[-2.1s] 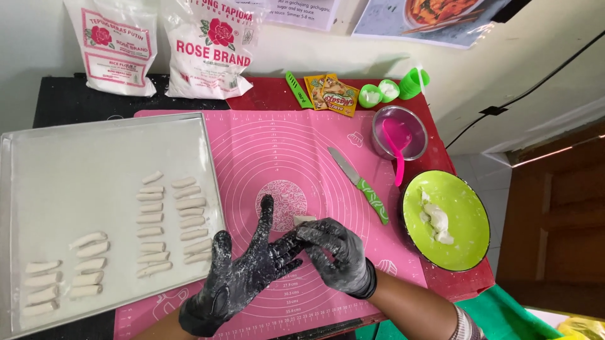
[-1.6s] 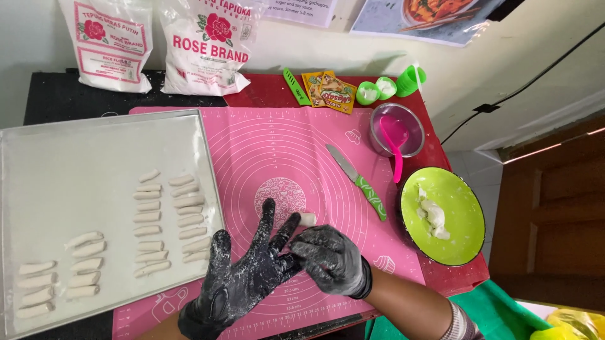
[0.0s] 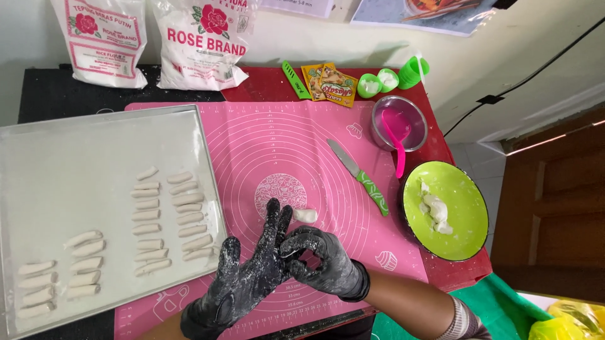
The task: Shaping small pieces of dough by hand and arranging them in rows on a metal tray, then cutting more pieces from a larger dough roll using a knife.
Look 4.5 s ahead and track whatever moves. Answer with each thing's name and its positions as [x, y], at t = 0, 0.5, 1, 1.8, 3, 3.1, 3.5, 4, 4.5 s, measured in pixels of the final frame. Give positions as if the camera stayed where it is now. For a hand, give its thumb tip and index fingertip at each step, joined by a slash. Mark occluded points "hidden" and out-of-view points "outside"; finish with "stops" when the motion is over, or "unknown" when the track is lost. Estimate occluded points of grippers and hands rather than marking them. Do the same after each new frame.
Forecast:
small white dough scrap: hidden hidden hidden [291, 243] hidden hidden hidden [359, 213] [398, 237]
left hand: [300, 254]/[312, 229] [291, 248]/[309, 227] [260, 223]/[298, 216] [234, 229]/[307, 233] [299, 238]/[307, 213] [303, 240]/[301, 210] [295, 237]/[309, 220] [268, 239]/[288, 238] [221, 304]/[230, 245]
right hand: [288, 260]/[285, 250] [288, 267]/[283, 254] [288, 259]/[283, 255] [297, 242]/[291, 235] [289, 254]/[287, 242] [286, 256]/[285, 240] [288, 251]/[288, 245] [365, 208]/[360, 190] [406, 237]/[401, 222]

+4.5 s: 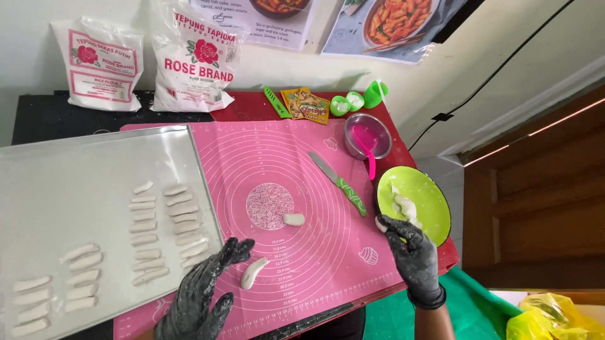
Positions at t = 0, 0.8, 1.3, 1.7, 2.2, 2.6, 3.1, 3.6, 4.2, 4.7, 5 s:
white dough piece: [294, 219] [294, 218] [291, 204] hidden hidden hidden hidden hidden hidden [301, 217] [299, 218]
small white dough scrap: [381, 225] [359, 239] [345, 249] hidden hidden hidden hidden hidden hidden hidden hidden
left hand: [233, 294]/[237, 242] [242, 278]/[245, 235] [242, 280]/[248, 239] [245, 284]/[252, 243] unknown
right hand: [387, 232]/[382, 219] [290, 230]/[295, 207] [296, 193]/[284, 189] [264, 214]/[252, 179] [223, 170]/[216, 137] [241, 202]/[229, 166] [288, 246]/[276, 208] [243, 182]/[235, 148] [253, 205]/[241, 172] [309, 213]/[292, 186] [263, 207]/[253, 173]

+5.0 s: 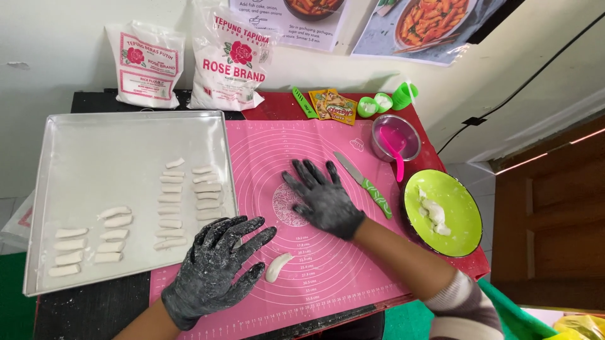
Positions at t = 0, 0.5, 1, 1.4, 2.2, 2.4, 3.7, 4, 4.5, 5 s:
white dough piece: [326, 219] [323, 221] [320, 223] [329, 223] [298, 200] hidden hidden hidden [316, 230] hidden
left hand: [261, 262]/[272, 231] [259, 258]/[266, 224] [262, 264]/[270, 227] [265, 267]/[274, 231] [267, 268]/[274, 231] [267, 267]/[273, 230] [274, 270]/[278, 234] [274, 268]/[277, 233] [282, 287]/[291, 247] [279, 286]/[290, 246]
right hand: [291, 206]/[283, 172] [256, 168]/[254, 135] [305, 227]/[294, 190] [327, 218]/[323, 182] [254, 169]/[252, 138] [264, 191]/[258, 158] [255, 177]/[251, 144] [267, 197]/[260, 162] [301, 237]/[293, 199] [252, 176]/[251, 141]

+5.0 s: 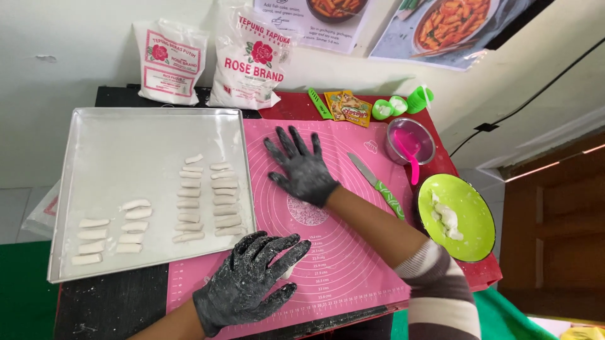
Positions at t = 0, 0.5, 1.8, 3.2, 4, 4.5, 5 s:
white dough piece: hidden hidden hidden hidden [341, 232] [330, 215] [319, 200]
left hand: [294, 283]/[307, 245] [289, 271]/[300, 236] [293, 280]/[306, 241] [295, 284]/[307, 245] [297, 285]/[308, 246] [298, 289]/[310, 248] [294, 282]/[305, 243]
right hand: [267, 174]/[267, 140] [286, 202]/[281, 167] [262, 189]/[255, 154] [266, 187]/[261, 153] [330, 239]/[319, 201] [311, 222]/[302, 187] [276, 150]/[266, 126]

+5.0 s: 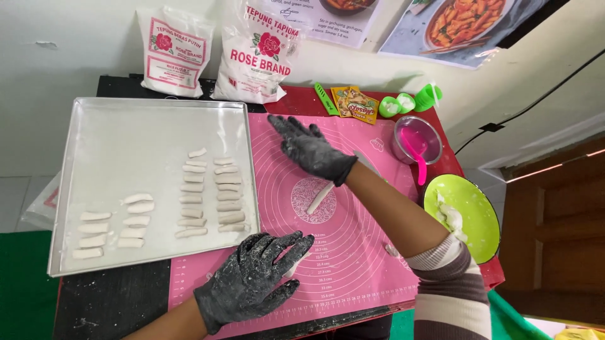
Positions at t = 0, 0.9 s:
right hand: [280, 144]/[270, 120] [389, 210]/[391, 183]

